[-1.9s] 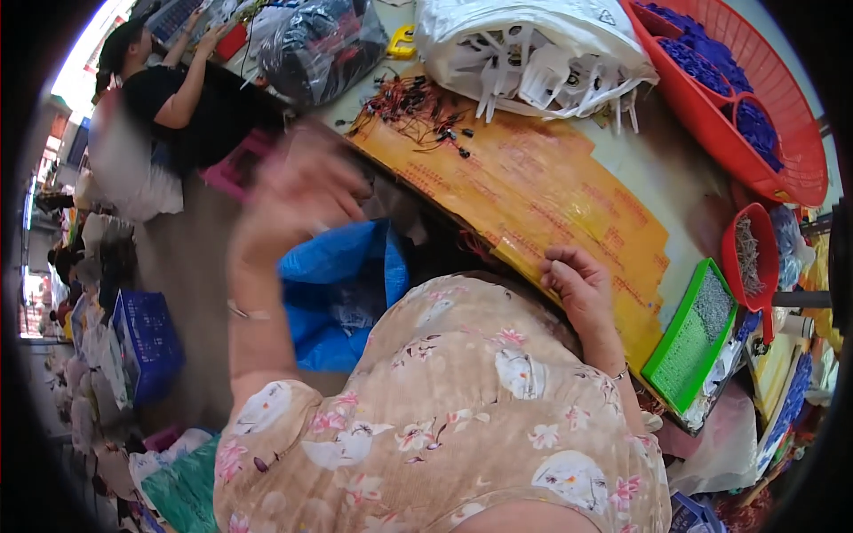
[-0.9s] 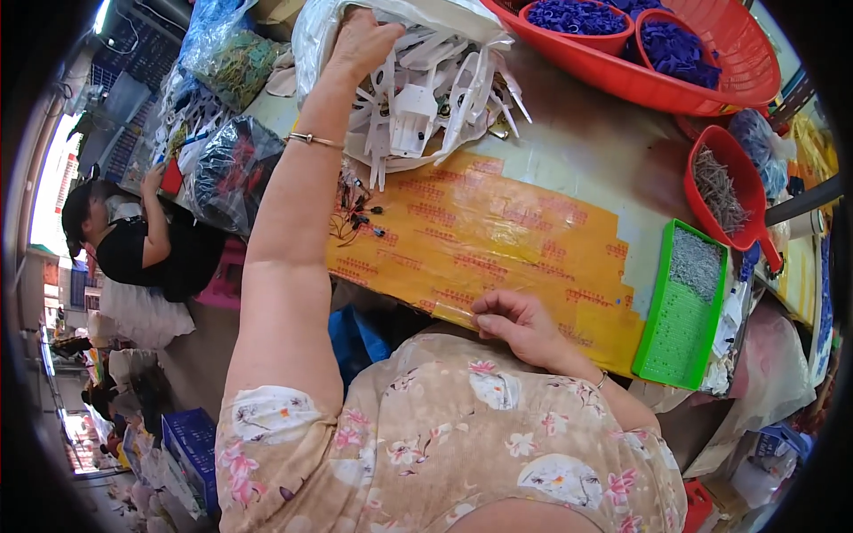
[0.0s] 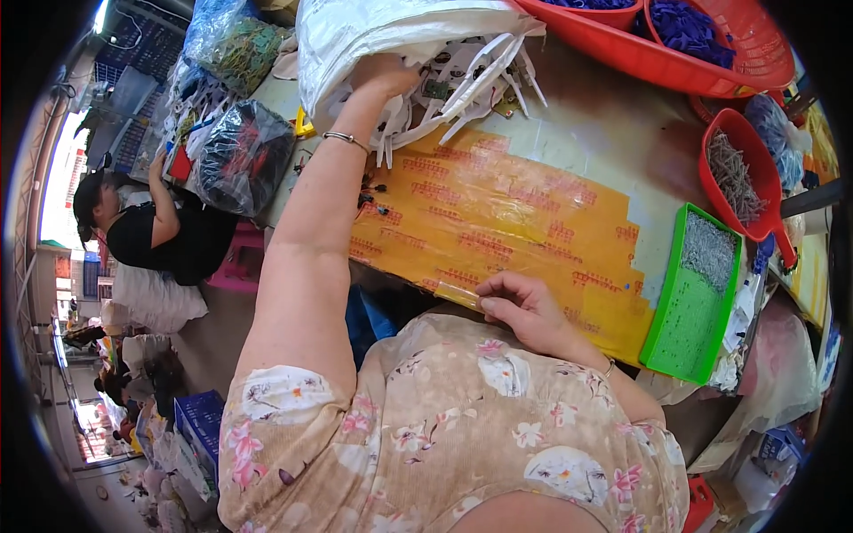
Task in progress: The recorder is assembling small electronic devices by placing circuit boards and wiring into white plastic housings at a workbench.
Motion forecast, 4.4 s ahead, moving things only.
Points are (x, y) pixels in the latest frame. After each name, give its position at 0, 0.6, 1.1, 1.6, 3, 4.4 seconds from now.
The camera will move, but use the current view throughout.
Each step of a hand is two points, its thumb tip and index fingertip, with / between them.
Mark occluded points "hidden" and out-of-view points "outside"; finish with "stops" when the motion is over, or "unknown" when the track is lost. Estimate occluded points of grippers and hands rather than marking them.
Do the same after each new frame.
large white woven sack: (407, 60) (378, 176) stops
white plastic back housing: hidden (449, 101) (485, 220) (505, 228) (551, 305) (551, 305)
white front housing with speaker and circuit board: hidden hidden (544, 158) (544, 158) (543, 171) (530, 206)
left hand: (417, 77)/(400, 59) (431, 149)/(418, 125) (558, 238)/(572, 218) (472, 241)/(473, 207) (496, 263)/(499, 247) (512, 243)/(524, 236)
right hand: (484, 306)/(476, 295) (486, 304)/(478, 293) (491, 312)/(482, 298) (561, 247)/(566, 224) (525, 225)/(535, 211) (556, 229)/(547, 199)

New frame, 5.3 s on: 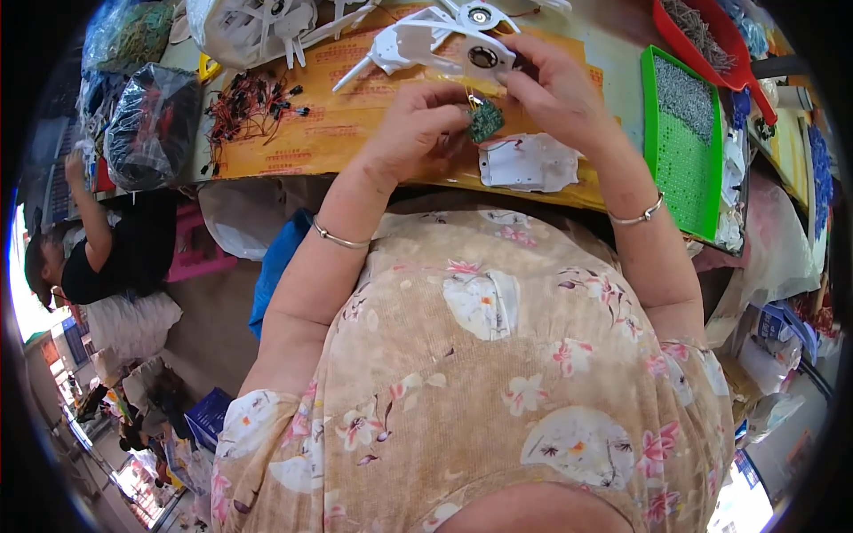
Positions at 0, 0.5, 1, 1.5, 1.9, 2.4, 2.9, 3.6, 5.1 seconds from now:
large white woven sack: (273, 23) (273, 23) (273, 23) (273, 23) (273, 23) (273, 23) (273, 23) (273, 23) outside
white plastic back housing: (529, 163) (529, 163) (529, 163) (529, 163) (529, 163) (519, 127) (527, 130) stops
white front housing with speaker and circuit board: (457, 51) (435, 72) (427, 78) (422, 79) (425, 80) (397, 104) (221, 206) hidden hidden
left hand: (473, 110)/(486, 99) (459, 99)/(464, 87) (466, 111)/(459, 94) (472, 110)/(464, 102) (453, 121)/(461, 105) (407, 118)/(413, 123) (218, 229)/(228, 223) (332, 113)/(324, 105) outside
right hand: (498, 76)/(487, 53) (495, 137)/(488, 118) (487, 125)/(483, 116) (484, 128)/(475, 132) (487, 139)/(492, 145) (514, 87)/(511, 72) (556, 67)/(549, 63) (560, 70)/(556, 69) (557, 71)/(554, 71)

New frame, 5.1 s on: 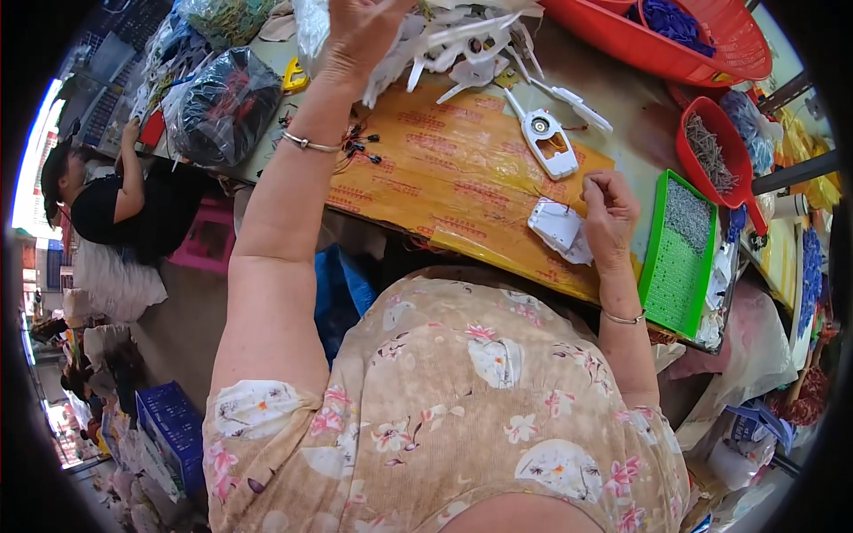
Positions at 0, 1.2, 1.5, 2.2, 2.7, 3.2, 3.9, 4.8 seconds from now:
large white woven sack: (407, 37) (379, 86) stops
white plastic back housing: (479, 130) (479, 130) (479, 130) (479, 130) (480, 131) (466, 143) (453, 153) (461, 157)
white front housing with speaker and circuit board: hidden hidden hidden (532, 162) (522, 215) (548, 203) (518, 228) (524, 247)
left hand: outside (437, 84)/(433, 73) (431, 57)/(423, 50) (500, 182)/(506, 172) (466, 194)/(473, 167) (453, 181)/(455, 154) (445, 190)/(438, 165) (494, 226)/(499, 180)
right hand: (589, 182)/(587, 183) (584, 186)/(583, 187) (582, 189)/(580, 188) (584, 188)/(582, 188) (528, 212)/(548, 180) (555, 194)/(568, 148) (531, 248)/(534, 208) (544, 257)/(541, 250)

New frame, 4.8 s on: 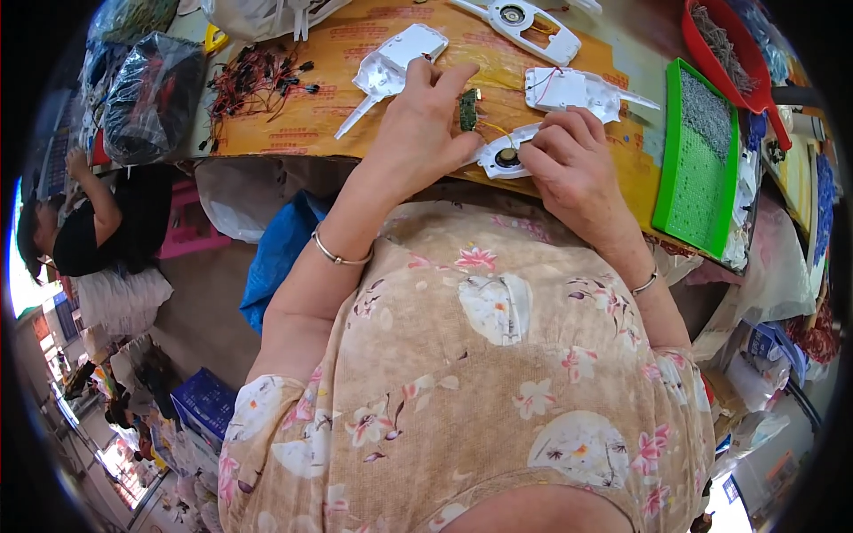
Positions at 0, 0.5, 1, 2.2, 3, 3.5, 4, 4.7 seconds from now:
white plastic back housing: (573, 93) (573, 93) (573, 93) (573, 93) (573, 93) (573, 93) (573, 93) (605, 47)
white plastic back housing: (399, 63) (399, 63) (399, 63) (399, 63) (399, 63) (399, 63) (511, 119) (523, 135)
white front housing with speaker and circuit board: (513, 155) (502, 161) (490, 152) (475, 153) (470, 162) (464, 165) (425, 84) (370, 70)
left hand: (472, 134)/(468, 79) (431, 125)/(443, 78) (434, 109)/(444, 75) (457, 91)/(469, 85) (474, 88)/(480, 104) (471, 107)/(476, 114) (413, 59)/(415, 61) (373, 67)/(374, 65)
right hand: (540, 164)/(535, 157) (544, 172)/(526, 150) (509, 109)/(493, 78) (483, 76)/(472, 86) (497, 97)/(490, 88) (497, 100)/(503, 103) (507, 150)/(501, 141) (616, 92)/(610, 63)

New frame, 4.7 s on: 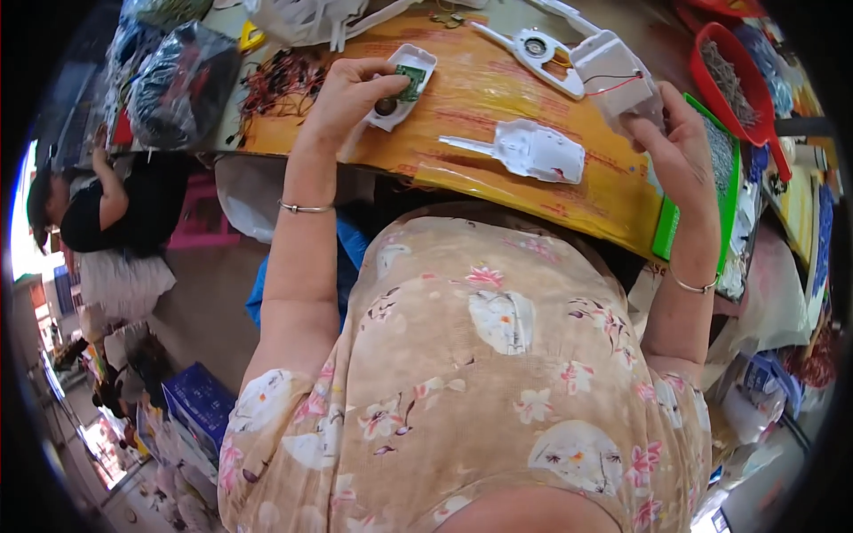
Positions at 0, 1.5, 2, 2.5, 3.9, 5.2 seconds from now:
white plastic back housing: (616, 80) hidden (630, 116) stops
white front housing with speaker and circuit board: (548, 60) (543, 60) (588, 70) (570, 85) (485, 28) (383, 69)
white plastic back housing: (566, 15) (566, 15) (488, 95) (510, 129) (500, 112) (555, 99)
left hand: (402, 85)/(402, 84) (383, 70)/(396, 65) (455, 82)/(447, 55) (495, 86)/(511, 56) (494, 59)/(487, 56) (375, 115)/(356, 114)
right hand: (624, 123)/(619, 95) (559, 90)/(566, 50) (635, 81)/(576, 68) (614, 85)/(559, 81) (506, 85)/(509, 72) (559, 131)/(558, 112)

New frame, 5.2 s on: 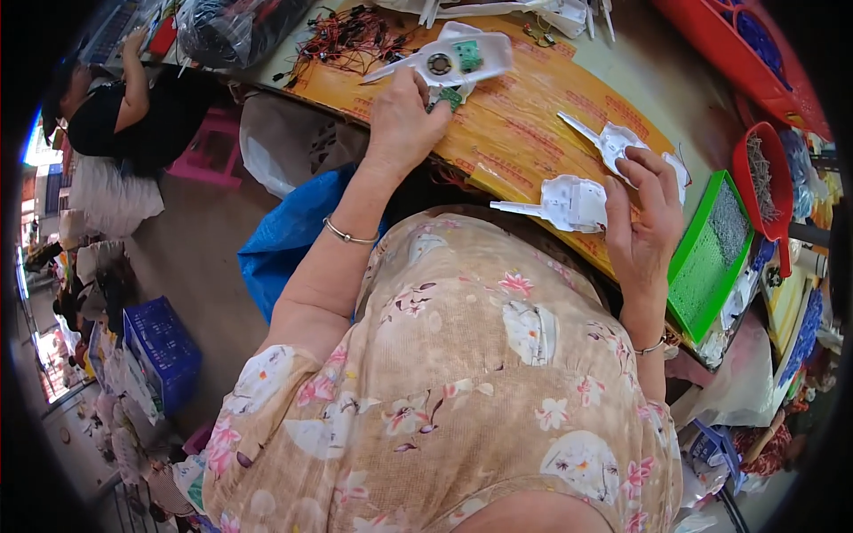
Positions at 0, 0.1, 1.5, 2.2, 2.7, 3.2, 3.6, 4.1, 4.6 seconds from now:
white plastic back housing: (674, 176) (674, 176) (674, 176) (674, 176) (674, 176) (660, 176) (602, 138) (553, 79) (348, 267)
white plastic back housing: (574, 204) (574, 204) (574, 204) (585, 210) (602, 212) (561, 162) (561, 164) (518, 147) (327, 297)
white front housing with speaker and circuit board: (460, 60) (466, 73) (257, 122) hidden hidden hidden hidden hidden hidden
white plastic back housing: (621, 149) (619, 148) (624, 152) (637, 162) (643, 167) (589, 136) (561, 82) (505, 47) (335, 249)
left hand: (440, 101)/(421, 94) (444, 103)/(426, 94) (277, 131)/(269, 130) (285, 90)/(275, 84) (599, 213)/(652, 179) (569, 174)/(597, 125) (586, 139)/(577, 106) (541, 129)/(540, 95) (344, 286)/(334, 242)
right hand: (618, 179)/(623, 163) (619, 179)/(622, 165) (626, 186)/(624, 177) (605, 244)/(627, 199) (642, 240)/(659, 224) (648, 226)/(655, 216) (584, 197)/(593, 180) (546, 205)/(562, 148) (585, 192)/(588, 173)

